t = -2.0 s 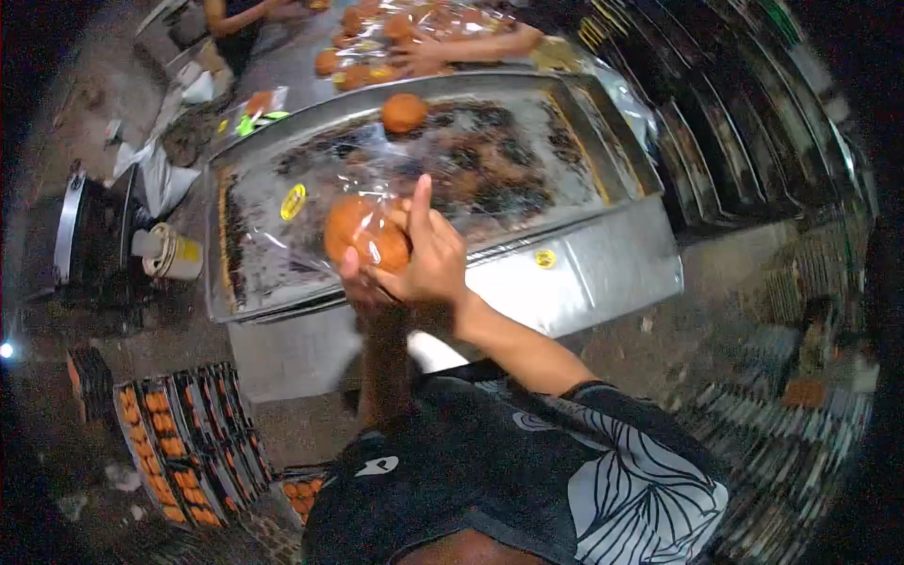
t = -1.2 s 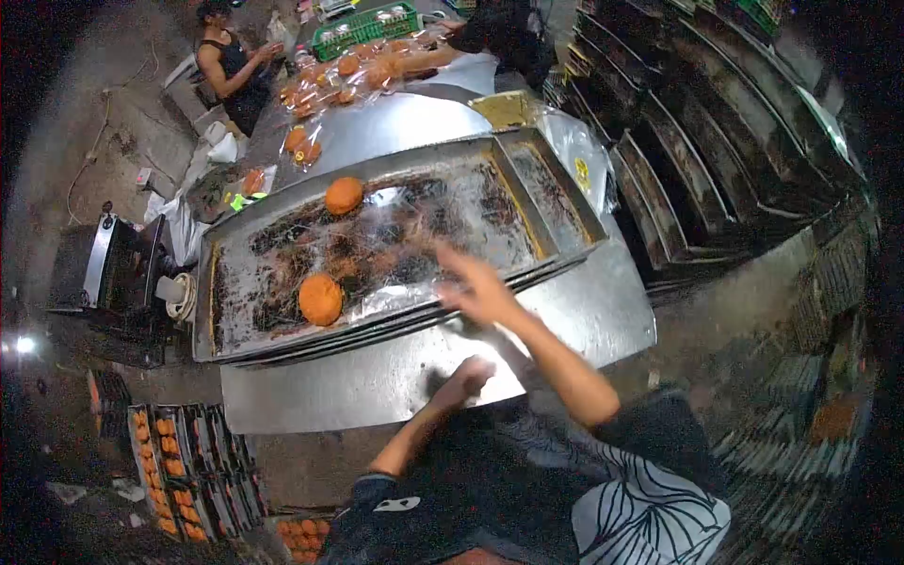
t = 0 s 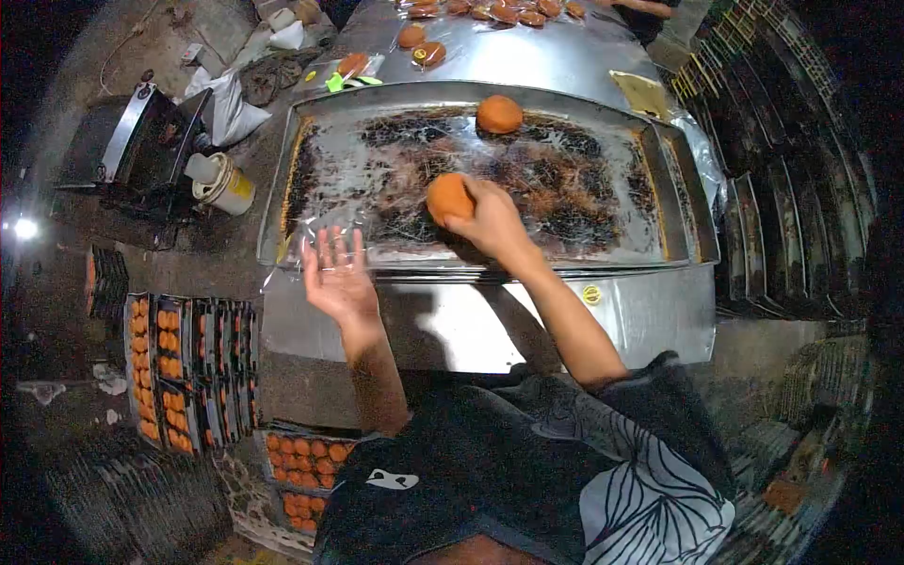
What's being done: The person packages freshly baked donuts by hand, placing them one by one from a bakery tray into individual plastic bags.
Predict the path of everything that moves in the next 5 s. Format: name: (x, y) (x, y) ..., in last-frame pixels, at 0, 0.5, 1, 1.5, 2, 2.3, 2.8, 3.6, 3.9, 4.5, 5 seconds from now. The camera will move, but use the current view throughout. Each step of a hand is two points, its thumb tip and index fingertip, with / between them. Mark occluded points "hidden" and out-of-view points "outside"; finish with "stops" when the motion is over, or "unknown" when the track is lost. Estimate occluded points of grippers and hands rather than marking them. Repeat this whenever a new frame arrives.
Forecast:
golden round donut: (451, 199) (513, 226) hidden hidden hidden hidden hidden hidden hidden hidden hidden
golden round donut: (499, 114) (499, 114) (499, 114) (499, 114) (499, 114) (451, 116) (525, 248) hidden hidden hidden hidden
clear plastic bag with yellow label: (322, 247) (497, 202) hidden hidden hidden hidden hidden hidden hidden hidden hidden
clear plastic bag with yellow label: hidden hidden hidden (614, 323) (413, 220) (285, 251) (484, 199) hidden hidden hidden hidden
metal baking tray of donuts: (308, 459) (308, 459) (308, 459) (308, 459) (308, 459) (308, 459) (308, 459) (308, 459) (308, 459) (308, 459) (333, 471)
left hand: (311, 252)/(307, 237) (521, 240)/(539, 227) (587, 342)/(592, 339) (634, 349)/(628, 350) (412, 223)/(403, 212) (277, 265)/(276, 241) (510, 254)/(465, 214) (488, 440)/(477, 416) (384, 552)/(380, 540) (446, 451)/(455, 448) (449, 442)/(453, 437)
right hand: (449, 232)/(464, 196) (519, 264)/(583, 206) (616, 284)/(611, 260) (636, 353)/(631, 346) (458, 186)/(467, 175) (451, 122)/(454, 107) (545, 274)/(588, 227) (492, 197)/(499, 142) (417, 457)/(408, 440) (326, 420)/(325, 414) (319, 422)/(320, 418)

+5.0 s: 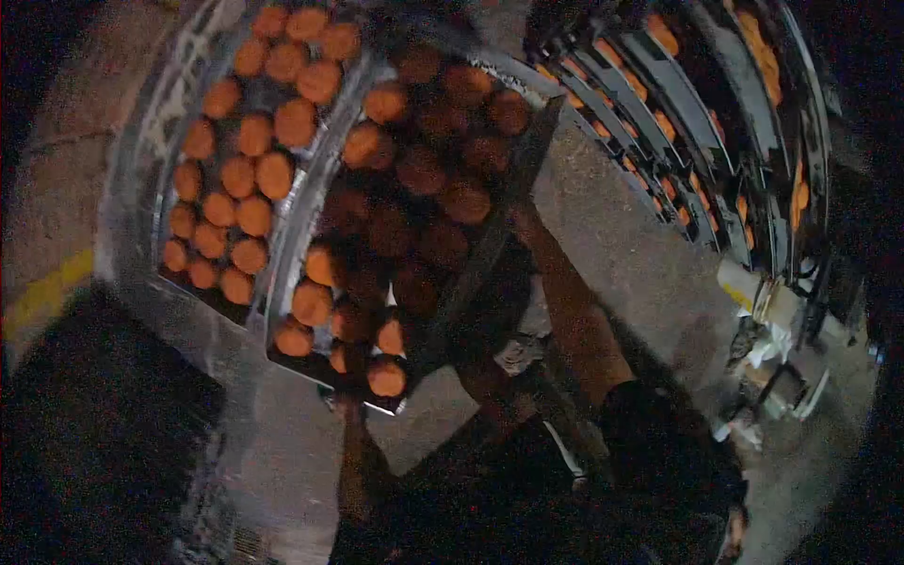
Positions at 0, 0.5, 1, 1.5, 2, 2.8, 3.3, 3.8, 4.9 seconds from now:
metal baking tray of donuts: (410, 219) (540, 516) outside outside outside outside stops
golden round donut: hidden (518, 328) outside outside outside outside stops
golden round donut: hidden (385, 393) outside outside outside outside stops
left hand: (348, 383)/(352, 387) (274, 471)/(276, 467) outside unknown
right hand: (506, 205)/(507, 205) (550, 404)/(551, 395) outside outside outside outside outside outside outside

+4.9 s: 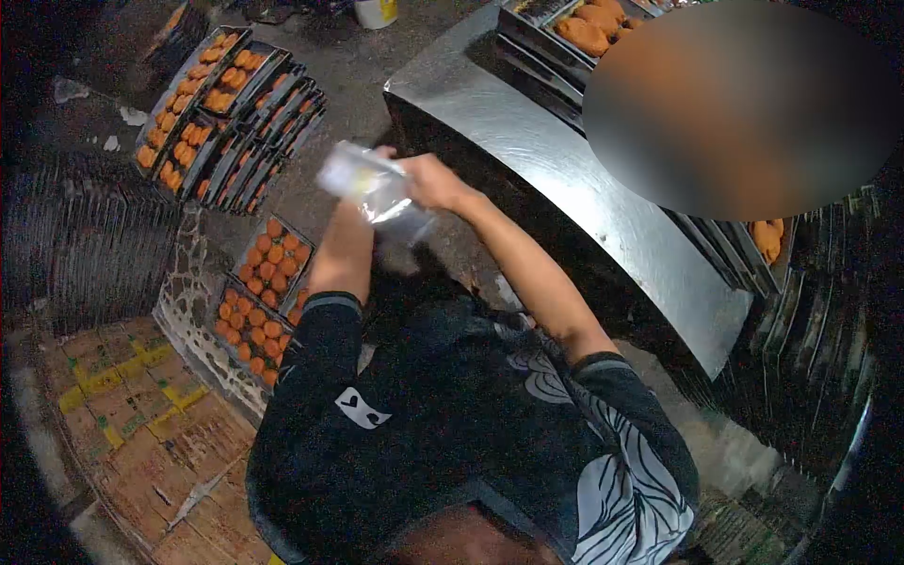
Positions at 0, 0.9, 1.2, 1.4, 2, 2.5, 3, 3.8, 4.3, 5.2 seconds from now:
stack of clear plastic bags: (373, 191) (448, 154) (497, 175) (475, 205) (660, 257) (658, 257) stops
golden round donut: (736, 183) (736, 183) (736, 183) (736, 183) (736, 183) (736, 183) (736, 183) (736, 183) (736, 183) (733, 128)
clear plastic bag with yellow label: hidden hidden hidden hidden hidden hidden (687, 256) (734, 233) (670, 149) (669, 64)
left hand: (392, 149)/(392, 162) (424, 169)/(424, 167) (455, 152)/(462, 161) (512, 169)/(506, 174) (668, 291)/(675, 279) (696, 277)/(691, 273) (689, 299)/(682, 298) (728, 271)/(732, 270) (680, 153)/(673, 140) (662, 54)/(674, 57)
right hand: (406, 189)/(402, 178) (469, 173)/(460, 160) (519, 202)/(509, 182) (556, 215)/(547, 196) (688, 276)/(704, 273) (680, 307)/(680, 301) (696, 291)/(685, 298) (746, 271)/(735, 252) (658, 232)/(683, 236) (737, 152)/(768, 135)

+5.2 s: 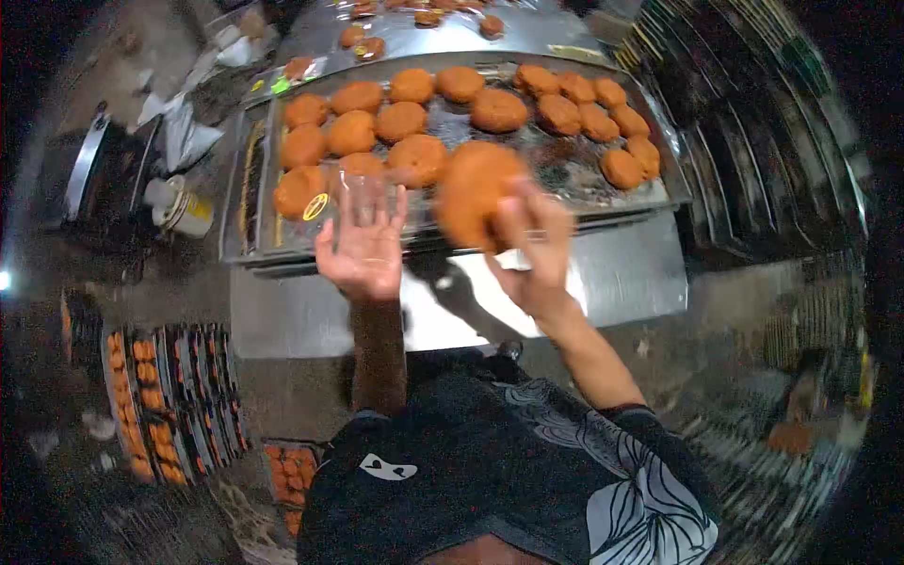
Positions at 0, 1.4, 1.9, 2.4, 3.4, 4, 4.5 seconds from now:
golden round donut: (479, 165) (479, 165) (479, 165) (471, 163) (579, 2) hidden hidden
clear plastic bag with yellow label: hidden (553, 290) (567, 287) (339, 194) (591, 11) hidden hidden
clear plastic bag with yellow label: hidden hidden hidden hidden hidden (576, 279) (516, 180)
left hand: (330, 218)/(352, 181) (565, 310)/(563, 308) (605, 312)/(602, 309) (337, 193)/(341, 181) (560, 321)/(552, 310) (598, 300)/(592, 298) (508, 183)/(508, 176)
right hand: (500, 231)/(519, 180) (581, 329)/(578, 317) (603, 310)/(597, 306) (470, 176)/(477, 143) (591, 123)/(604, 91) (593, 303)/(586, 302) (627, 179)/(628, 172)

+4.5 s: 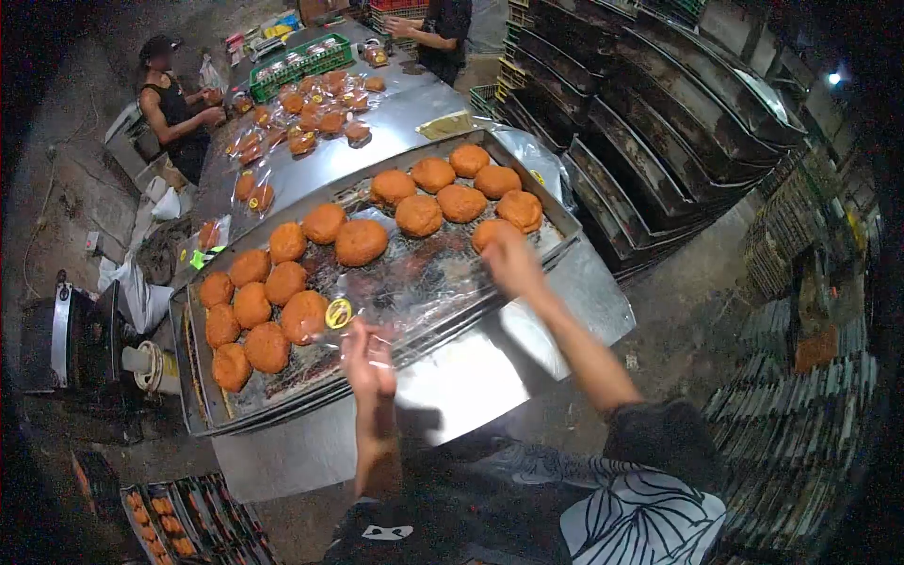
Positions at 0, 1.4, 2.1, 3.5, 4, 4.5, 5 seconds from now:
golden round donut: (492, 236) (380, 275) (372, 354) hidden hidden hidden hidden
golden round donut: hidden hidden (448, 284) (448, 284) (448, 284) (429, 281) (394, 346)
clear plastic bag with yellow label: (370, 319) (259, 379) (319, 351) hidden hidden hidden hidden
clear plastic bag with yellow label: hidden hidden hidden (473, 381) (471, 334) (281, 369) (333, 343)
left hand: (362, 327)/(364, 317) (247, 390)/(253, 358) (357, 380)/(343, 344) (489, 389)/(490, 386) (515, 378)/(507, 369) (273, 368)/(268, 346) (380, 362)/(346, 321)
right hand: (486, 260)/(488, 250) (383, 303)/(391, 258) (406, 392)/(406, 345) (503, 416)/(497, 410) (519, 332)/(498, 323) (424, 302)/(435, 270) (406, 386)/(432, 316)

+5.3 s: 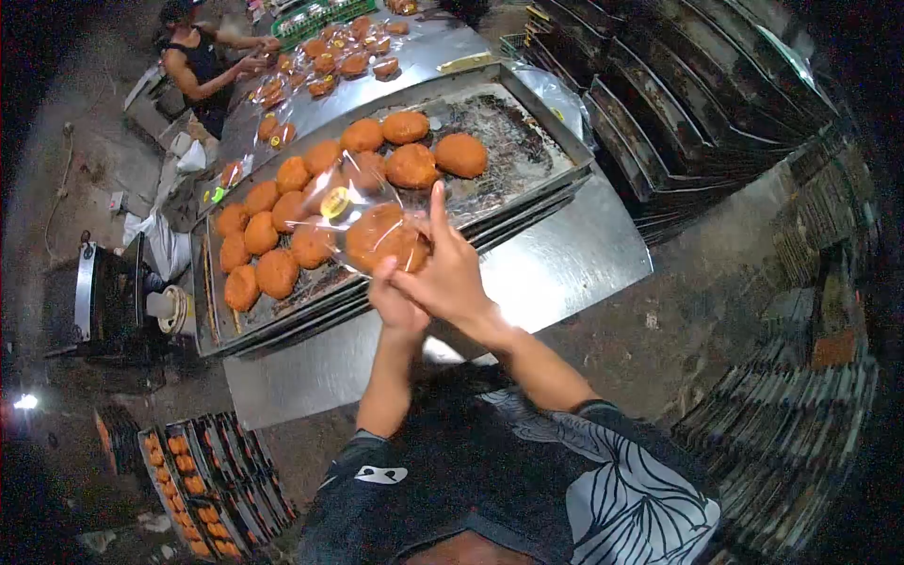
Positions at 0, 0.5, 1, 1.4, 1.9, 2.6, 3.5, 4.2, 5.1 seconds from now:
golden round donut: (460, 154) (460, 154) (460, 154) (460, 154) (456, 143) (384, 243) hidden hidden hidden
golden round donut: (388, 226) (388, 226) (388, 226) (388, 226) (388, 226) (388, 226) (388, 226) (378, 215) (350, 246)
clear plastic bag with yellow label: hidden hidden (490, 290) (489, 243) (293, 264) (379, 238) hidden hidden hidden
clear plastic bag with yellow label: hidden hidden hidden hidden hidden hidden (483, 298) (267, 294) (326, 235)
left hand: (392, 258)/(402, 228) (497, 330)/(496, 320) (500, 310)/(501, 300) (512, 287)/(506, 281) (277, 268)/(284, 254) (408, 269)/(415, 254) (508, 315)/(508, 317) (259, 300)/(262, 284) (372, 260)/(394, 238)
right hand: (400, 270)/(453, 191) (420, 212)/(425, 177) (506, 325)/(504, 318) (508, 256)/(495, 246) (441, 167)/(449, 143) (427, 258)/(446, 215) (520, 323)/(520, 321) (378, 238)/(375, 206) (387, 272)/(418, 207)

